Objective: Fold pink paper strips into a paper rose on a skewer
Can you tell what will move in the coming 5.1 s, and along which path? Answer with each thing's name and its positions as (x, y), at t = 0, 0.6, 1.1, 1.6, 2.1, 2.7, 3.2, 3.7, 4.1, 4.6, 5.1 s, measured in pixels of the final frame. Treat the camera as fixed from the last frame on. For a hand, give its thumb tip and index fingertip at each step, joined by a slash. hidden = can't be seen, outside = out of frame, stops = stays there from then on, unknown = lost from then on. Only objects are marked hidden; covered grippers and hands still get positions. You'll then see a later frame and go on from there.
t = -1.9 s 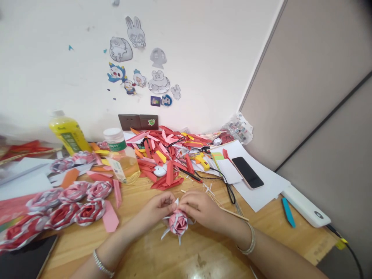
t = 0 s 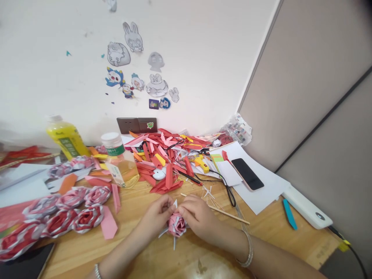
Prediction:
pink and white paper rose: (177, 225) (179, 224) (174, 210) (160, 193) (170, 191) (169, 191) (167, 192) (168, 191) (168, 191) (170, 191) (171, 192)
wooden skewer: (218, 210) (218, 210) (218, 210) (218, 210) (204, 185) (202, 180) (202, 186) (210, 180) (206, 178) stops
left hand: (180, 204)/(172, 210) (168, 198)/(171, 196) (185, 220)/(183, 202) (170, 198)/(164, 185) (171, 196)/(172, 182) (168, 191)/(167, 175) (167, 192)/(168, 175) unknown
right hand: (179, 208)/(183, 222) (185, 189)/(180, 195) (188, 185)/(184, 192) (185, 189)/(183, 189) (174, 183)/(171, 186) (173, 185)/(170, 186) (171, 189)/(170, 192) (172, 196)/(167, 200) (172, 184)/(172, 187) (173, 185)/(174, 188) (174, 186)/(175, 189)

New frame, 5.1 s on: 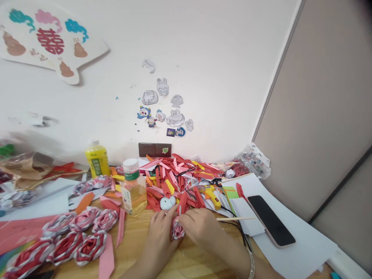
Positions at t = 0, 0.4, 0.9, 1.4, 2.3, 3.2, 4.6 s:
wooden skewer: (219, 219) (218, 220) (216, 215) (219, 218) (214, 213) stops

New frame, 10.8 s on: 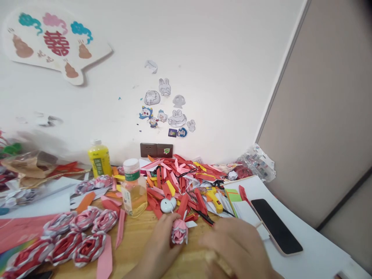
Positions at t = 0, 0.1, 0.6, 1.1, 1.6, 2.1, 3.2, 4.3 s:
pink and white paper rose: (179, 232) (179, 232) (180, 232) (181, 232) (179, 230) (178, 227) (183, 232) (177, 221)
wooden skewer: hidden (229, 224) (223, 222) (221, 230) (221, 218) (219, 220) (224, 221) (227, 224)
left hand: (180, 236)/(183, 220) (181, 237)/(182, 220) (181, 235)/(186, 221) (184, 235)/(186, 220) (178, 235)/(183, 217) (178, 232)/(182, 216) (182, 238)/(185, 215) (179, 228)/(177, 212)

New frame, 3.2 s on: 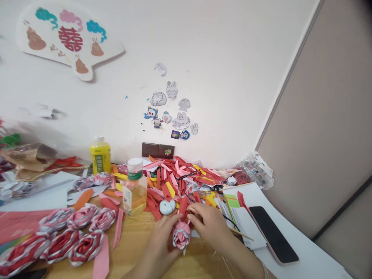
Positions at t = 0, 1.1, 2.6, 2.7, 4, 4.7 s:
pink and white paper rose: (181, 235) (176, 223) (179, 228) stops
left hand: (180, 241)/(184, 218) (178, 231)/(176, 214) (178, 236)/(179, 216) stops

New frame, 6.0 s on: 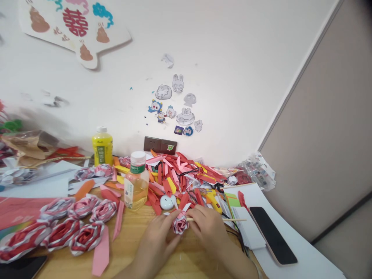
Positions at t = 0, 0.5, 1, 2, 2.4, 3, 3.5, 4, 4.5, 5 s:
wooden skewer: (222, 219) (223, 221) (197, 210) (196, 209) (196, 212) (227, 219) (227, 220) (231, 225) stops
right hand: (189, 215)/(188, 220) (188, 212)/(189, 219) (189, 221)/(188, 212) (190, 212)/(189, 213) (191, 212)/(190, 218) (191, 213)/(186, 214) (189, 214)/(183, 209) (191, 215)/(187, 216) (190, 216)/(188, 220) (189, 216)/(188, 221)

